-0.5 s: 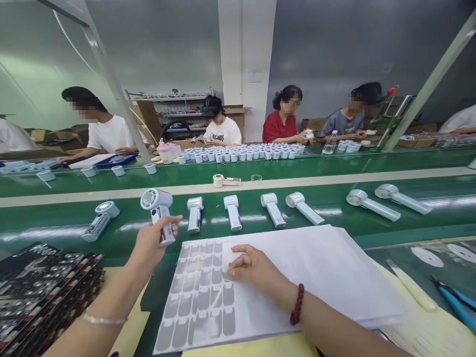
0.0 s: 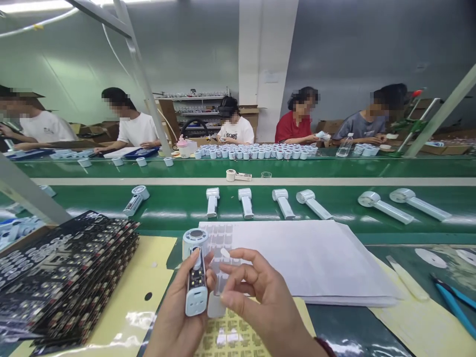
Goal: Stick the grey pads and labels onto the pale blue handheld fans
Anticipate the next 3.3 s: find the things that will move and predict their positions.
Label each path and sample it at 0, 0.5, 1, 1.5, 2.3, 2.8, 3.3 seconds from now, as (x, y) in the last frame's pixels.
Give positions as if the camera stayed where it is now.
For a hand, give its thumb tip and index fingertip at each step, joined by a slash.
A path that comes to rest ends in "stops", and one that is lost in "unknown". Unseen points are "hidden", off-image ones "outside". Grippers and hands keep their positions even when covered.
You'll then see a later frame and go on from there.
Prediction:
pale blue handheld fan: (196, 270) (194, 297) (194, 298) (195, 300) (200, 302) (208, 311) (212, 307)
grey adhesive pad: (216, 305) (200, 327) (199, 328) (199, 332) (202, 334) hidden hidden
left hand: (201, 259)/(207, 254) (203, 272)/(204, 273) (203, 273)/(205, 271) (204, 274)/(207, 275) (204, 284)/(209, 277) (231, 314)/(225, 296) (231, 297)/(227, 290)
right hand: (219, 293)/(228, 258) (208, 324)/(220, 278) (205, 327)/(217, 280) (203, 326)/(224, 289) (195, 338)/(227, 257) (261, 308)/(266, 321) (250, 313)/(259, 324)

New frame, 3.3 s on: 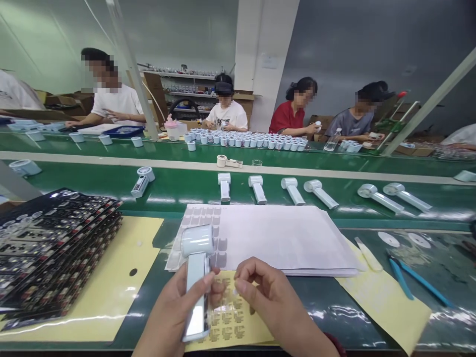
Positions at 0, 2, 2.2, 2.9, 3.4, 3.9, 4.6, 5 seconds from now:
pale blue handheld fan: (197, 278) (206, 183) stops
pale blue handheld fan: (142, 181) (159, 179) (166, 175) (182, 261) (183, 267) (182, 267) (190, 271) (196, 286)
grey adhesive pad: hidden hidden hidden (199, 297) (187, 296) (185, 295) (189, 317) hidden
left hand: (216, 269)/(212, 265) (168, 181)/(164, 184) (180, 183)/(177, 183) (188, 246)/(194, 240) (189, 252)/(191, 250) (185, 252)/(189, 251) (196, 263)/(201, 258) (213, 284)/(212, 270)
right hand: (233, 282)/(240, 292) (235, 254)/(221, 230) (229, 253)/(223, 227) (205, 279)/(217, 242) (194, 285)/(212, 254) (192, 284)/(212, 255) (238, 262)/(237, 250) (247, 298)/(248, 307)

